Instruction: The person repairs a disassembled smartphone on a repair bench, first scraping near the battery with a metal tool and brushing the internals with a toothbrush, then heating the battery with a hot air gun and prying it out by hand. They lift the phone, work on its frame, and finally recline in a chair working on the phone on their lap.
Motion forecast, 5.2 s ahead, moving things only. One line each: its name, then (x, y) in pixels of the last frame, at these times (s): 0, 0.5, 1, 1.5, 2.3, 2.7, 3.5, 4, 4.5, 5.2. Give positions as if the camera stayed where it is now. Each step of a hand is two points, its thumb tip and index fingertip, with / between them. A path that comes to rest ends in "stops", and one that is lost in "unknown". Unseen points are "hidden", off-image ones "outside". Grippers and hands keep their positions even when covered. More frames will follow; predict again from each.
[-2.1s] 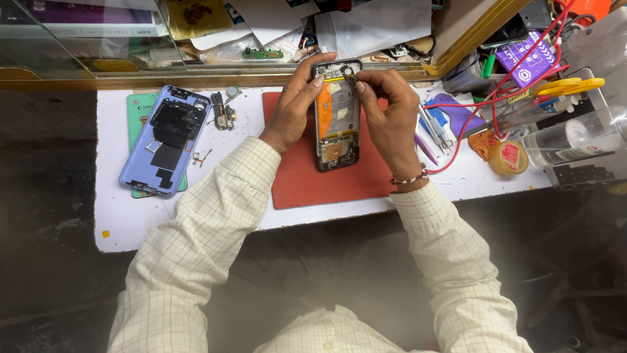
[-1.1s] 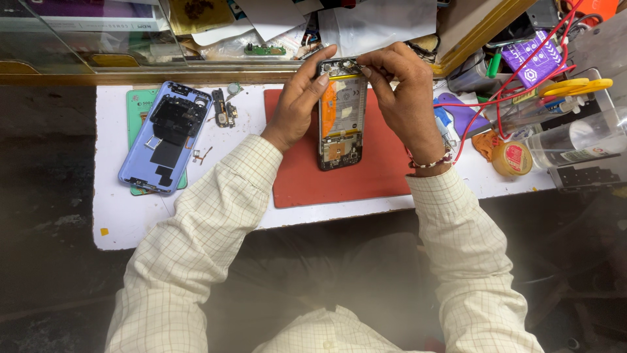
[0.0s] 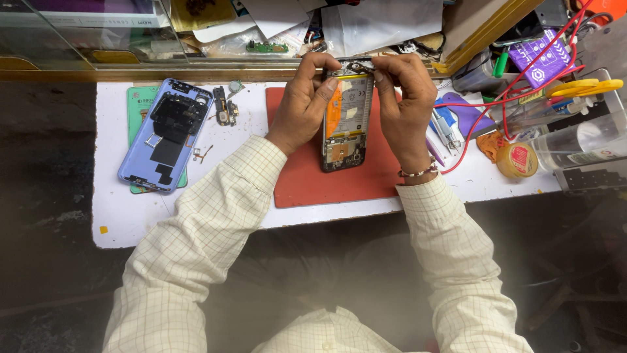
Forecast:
small phone circuit board: (353, 69) (356, 67) (358, 68) (358, 66) (360, 67) (360, 68) (361, 70) (360, 68) (363, 68) (366, 64)
left hand: (336, 82)/(337, 67) (336, 82)/(340, 76) (337, 82)/(340, 76) (338, 82)/(341, 76) stops
right hand: (375, 69)/(375, 60) (378, 74)/(377, 64) (384, 76)/(380, 67) (380, 68)/(377, 61) (384, 68)/(382, 56) (389, 77)/(385, 67) (383, 62)/(380, 60) (381, 60)/(380, 55) (383, 55)/(382, 54) (390, 57)/(387, 50)

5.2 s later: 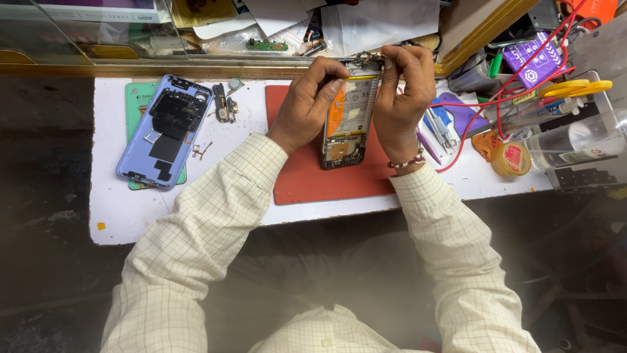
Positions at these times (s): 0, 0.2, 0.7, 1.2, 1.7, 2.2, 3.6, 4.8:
small phone circuit board: (364, 64) (361, 65) (356, 65) (352, 66) (349, 69) stops
left hand: (339, 82)/(344, 77) (339, 81)/(344, 76) (338, 82)/(343, 77) (338, 83)/(344, 77) (340, 83)/(344, 64) (340, 84)/(342, 49) (334, 73)/(333, 62) (335, 74)/(335, 59)
right hand: (388, 57)/(385, 50) (385, 58)/(381, 50) (375, 63)/(371, 54) (368, 63)/(370, 56) (368, 63)/(366, 56) (367, 63)/(366, 56) (359, 75)/(368, 65) (364, 73)/(363, 62)

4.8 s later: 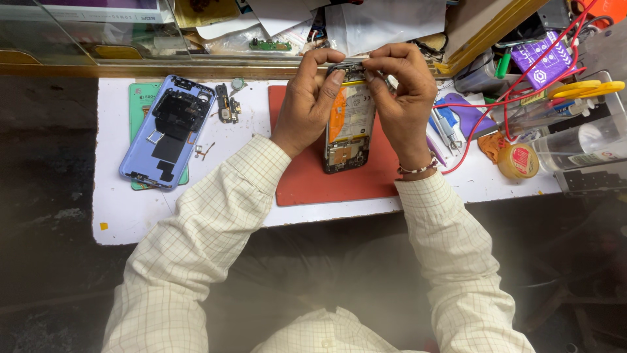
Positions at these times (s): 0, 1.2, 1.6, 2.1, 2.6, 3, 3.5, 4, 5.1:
opened smartphone with exposed battery: (349, 117) (349, 117) (348, 116) (345, 117) (341, 118) (338, 120) (339, 120) (337, 121) (331, 123)
small phone circuit board: (351, 70) (348, 75) (345, 69) (343, 69) (340, 68) (337, 67) (337, 69) (334, 70) (325, 73)
left hand: (339, 74)/(339, 59) (336, 78)/(337, 77) (332, 71)/(337, 70) (332, 69)/(329, 55) (329, 73)/(323, 66) (326, 75)/(320, 69) (329, 76)/(327, 66) (324, 74)/(323, 70) (313, 67)/(312, 67)
right hand: (369, 74)/(367, 62) (362, 70)/(364, 60) (360, 64)/(358, 54) (361, 67)/(357, 55) (356, 71)/(359, 63) (349, 74)/(353, 60) (349, 74)/(353, 66) (346, 75)/(349, 67) (338, 70)/(335, 74)

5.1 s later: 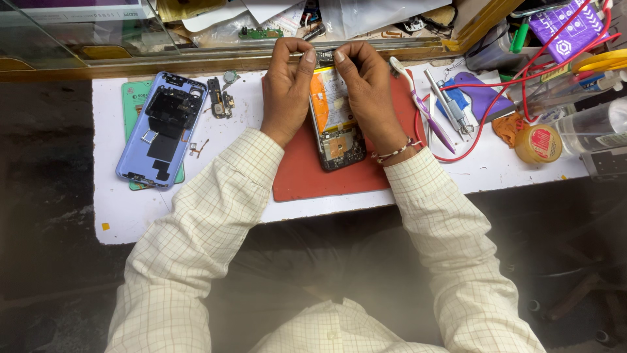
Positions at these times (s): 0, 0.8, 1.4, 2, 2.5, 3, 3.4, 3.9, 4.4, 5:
purple and white toothbrush: (419, 104) (419, 104) (419, 104) (419, 104) (419, 104) (419, 104) (419, 104) (419, 104) (420, 79) (395, 74)
small phone circuit board: (324, 58) (323, 60) (323, 60) (321, 62) (319, 61) (319, 62) (317, 65) (314, 66) (316, 64) (322, 70)
left hand: (312, 53)/(311, 52) (311, 54)/(310, 52) (312, 57)/(310, 55) (308, 55)/(309, 57) (322, 67)/(312, 53) (326, 69)/(318, 59) (325, 69)/(323, 63) (327, 66)/(326, 63) (329, 67)/(328, 62) (334, 71)/(335, 67)
right hand: (338, 55)/(335, 59) (339, 57)/(338, 57) (338, 58)/(337, 58) (337, 57)/(335, 60) (340, 58)/(339, 58) (339, 60)/(340, 58) (339, 61)/(339, 58) (408, 86)/(421, 73) (401, 71)/(402, 53) (383, 75)/(373, 53)

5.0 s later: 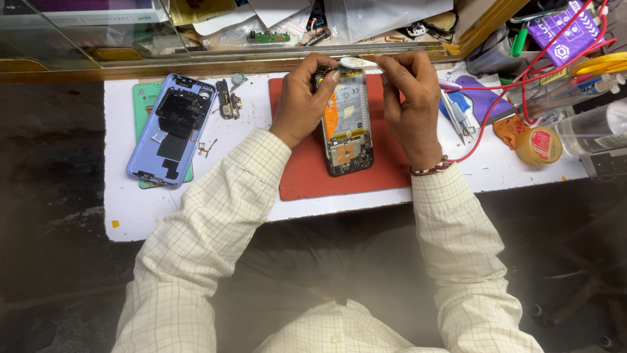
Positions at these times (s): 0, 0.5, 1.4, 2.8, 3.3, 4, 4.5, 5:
purple and white toothbrush: (402, 75) (397, 74) (399, 78) (392, 83) (400, 83) (394, 87) stops
left hand: (338, 75)/(338, 71) (336, 75)/(336, 72) (335, 76)/(335, 73) (333, 75)/(333, 74) (328, 77)/(329, 76) stops
right hand: (386, 79)/(376, 57) (380, 79)/(371, 57) (384, 79)/(375, 59) (377, 80)/(372, 63) (389, 73)/(389, 60) (383, 80)/(382, 65) (380, 83)/(378, 68) (380, 84)/(377, 70)

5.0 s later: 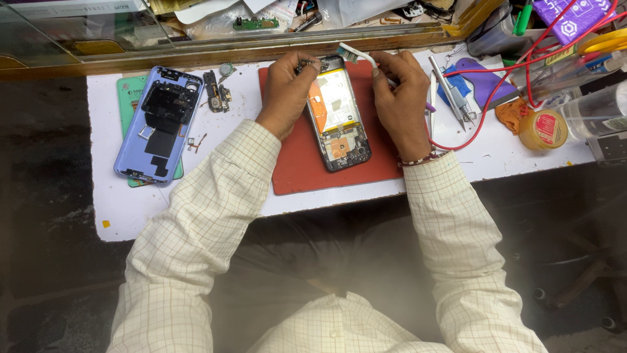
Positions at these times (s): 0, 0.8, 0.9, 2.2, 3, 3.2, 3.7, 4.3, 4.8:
opened smartphone with exposed battery: (335, 114) (339, 113) (340, 113) (340, 111) (345, 114) (346, 113) (348, 110) stops
purple and white toothbrush: (387, 75) (386, 74) (384, 71) (407, 70) (429, 115) (429, 115) hidden hidden hidden
small phone circuit board: (311, 66) (315, 65) (315, 65) (317, 63) (329, 62) (334, 61) (340, 58) (341, 57) (345, 55)
left hand: (318, 65)/(321, 67) (324, 66)/(326, 62) (324, 66)/(325, 63) (325, 64)/(327, 62) (335, 65)/(339, 58) (344, 74)/(344, 54) (340, 81)/(333, 28) (329, 79)/(334, 28) (323, 57)/(335, 28)
right hand: (377, 69)/(373, 55) (373, 67)/(369, 52) (370, 71)/(364, 54) (395, 61)/(392, 45) (345, 65)/(347, 48) (352, 58)/(353, 44) (357, 51)/(359, 39) (359, 51)/(360, 42) (366, 42)/(366, 36)

